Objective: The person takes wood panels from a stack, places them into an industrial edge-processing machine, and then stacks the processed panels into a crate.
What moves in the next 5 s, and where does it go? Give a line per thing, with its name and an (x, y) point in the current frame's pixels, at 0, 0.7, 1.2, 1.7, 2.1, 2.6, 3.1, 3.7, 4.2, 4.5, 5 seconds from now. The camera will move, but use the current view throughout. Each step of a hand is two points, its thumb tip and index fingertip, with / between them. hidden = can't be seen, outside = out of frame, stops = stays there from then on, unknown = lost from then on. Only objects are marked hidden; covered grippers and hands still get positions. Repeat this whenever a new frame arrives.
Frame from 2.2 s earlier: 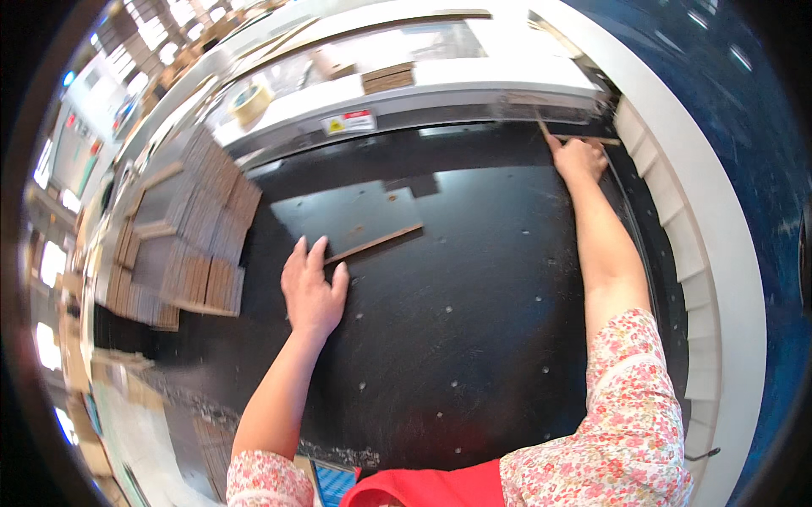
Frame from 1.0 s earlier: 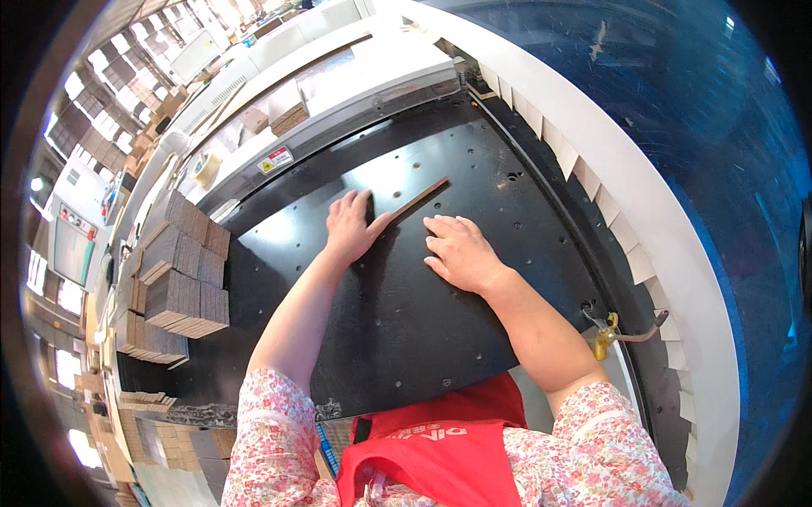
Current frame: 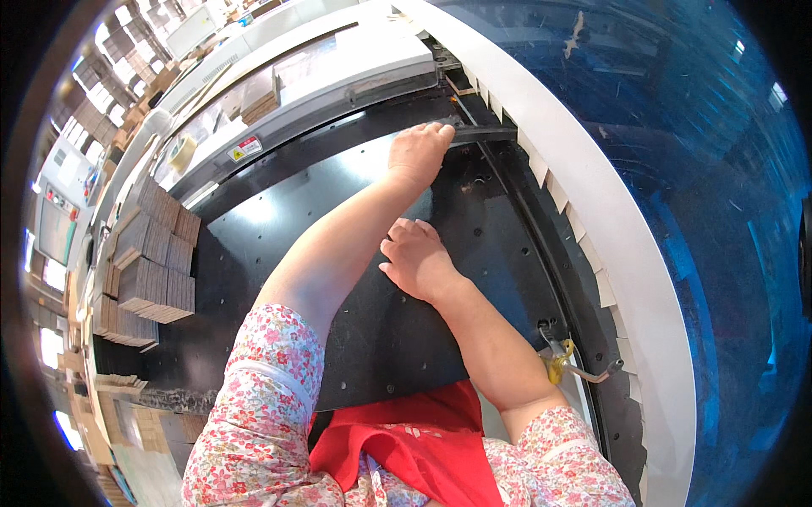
small black wood panel: (467, 134) (398, 96) (427, 117) (356, 132) (154, 306) outside (226, 505) stops
left hand: (440, 143)/(442, 139) (386, 129)/(380, 121) (418, 156)/(410, 144) (361, 173)/(355, 164) (167, 334)/(165, 322) outside outside outside (179, 484)/(180, 492) (136, 378)/(135, 387) (136, 282)/(131, 293)
right hand: (384, 267)/(386, 248) (383, 266)/(384, 246) (386, 264)/(389, 246) (388, 261)/(388, 244) (407, 247)/(402, 226) (425, 201)/(421, 183) (440, 187)/(438, 168) (447, 178)/(445, 161) (431, 199)/(435, 183) (428, 210)/(426, 193) (421, 217)/(417, 200)

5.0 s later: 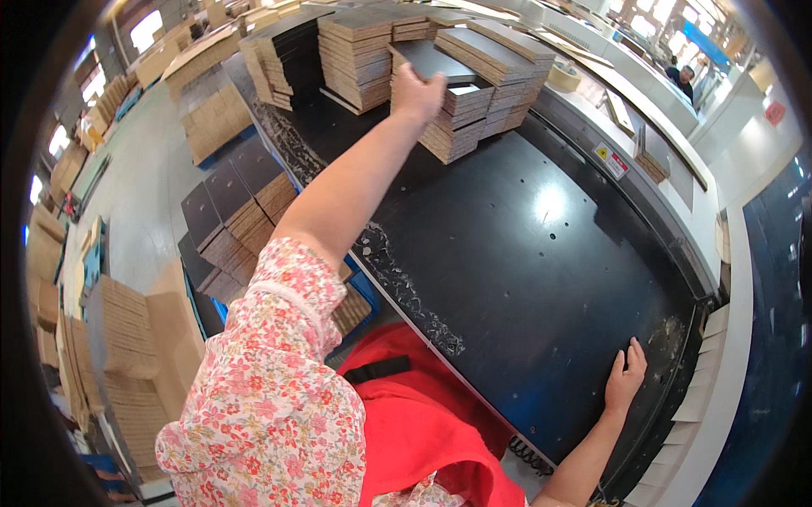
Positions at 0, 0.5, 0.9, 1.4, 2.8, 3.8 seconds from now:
small black wood panel: (433, 62) (423, 61) (550, 168) (565, 268) (573, 267) (574, 266)
left hand: (445, 72)/(416, 64) (409, 70)/(419, 79) (504, 167)/(508, 171) (548, 237)/(539, 239) (531, 270)/(549, 248) (532, 270)/(548, 247)

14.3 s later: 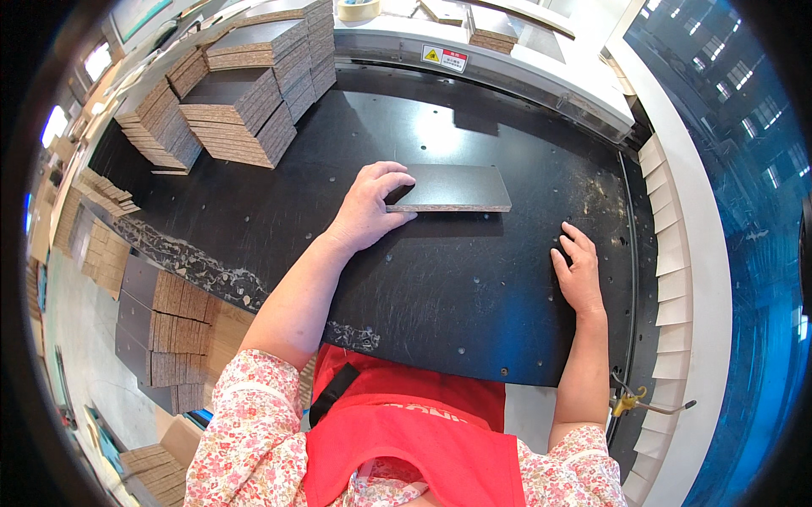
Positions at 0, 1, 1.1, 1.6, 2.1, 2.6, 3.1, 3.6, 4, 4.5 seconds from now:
small black wood panel: hidden (516, 102) (516, 102) (516, 102) (509, 100) (506, 124) (485, 209) (504, 224) stops
small black wood panel: (448, 188) (447, 183) (448, 182) (445, 158) (440, 133) (412, 133) (450, 149) (540, 198) (597, 229) (590, 158)
left hand: (407, 215)/(412, 183) (408, 207)/(408, 177) (407, 204)/(406, 175) (395, 176)/(386, 169) (385, 170)/(377, 164) (353, 152)/(354, 153) (407, 171)/(400, 160) (462, 238)/(465, 174) (454, 228)/(459, 202) (450, 235)/(457, 209)
right hand: (554, 253)/(560, 237) (554, 253)/(559, 237) (554, 251)/(560, 236) (525, 166)/(534, 151) (507, 121)/(509, 109) (500, 141)/(504, 136) (483, 231)/(492, 208) (529, 194)/(526, 184) (584, 239)/(585, 228) (594, 173)/(592, 169)

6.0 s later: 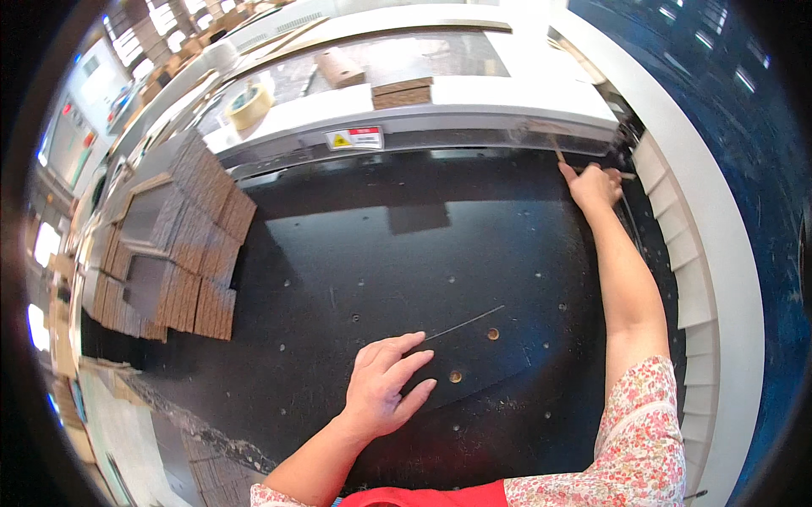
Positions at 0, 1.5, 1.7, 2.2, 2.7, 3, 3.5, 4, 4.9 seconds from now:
small black wood panel: (467, 359) (574, 246) (600, 248) (626, 189) (621, 215) (605, 164) (592, 171) (563, 177) outside
small black wood panel: (586, 158) (621, 167) (621, 167) (621, 167) (621, 167) (621, 167) (621, 167) (621, 167) hidden
left hand: (428, 384)/(428, 355) (571, 291)/(541, 249) (597, 283)/(580, 221) (611, 205)/(610, 199) (595, 219)/(594, 215) (582, 180)/(576, 165) (578, 191)/(570, 169) (538, 204)/(528, 181) outside
right hand: (560, 167)/(598, 171) (550, 375)/(553, 361) (546, 373)/(548, 372) (530, 377)/(531, 371) (530, 377)/(535, 373) (538, 374)/(542, 379) (536, 375)/(539, 382) (548, 370)/(547, 367) (546, 336)/(553, 317)

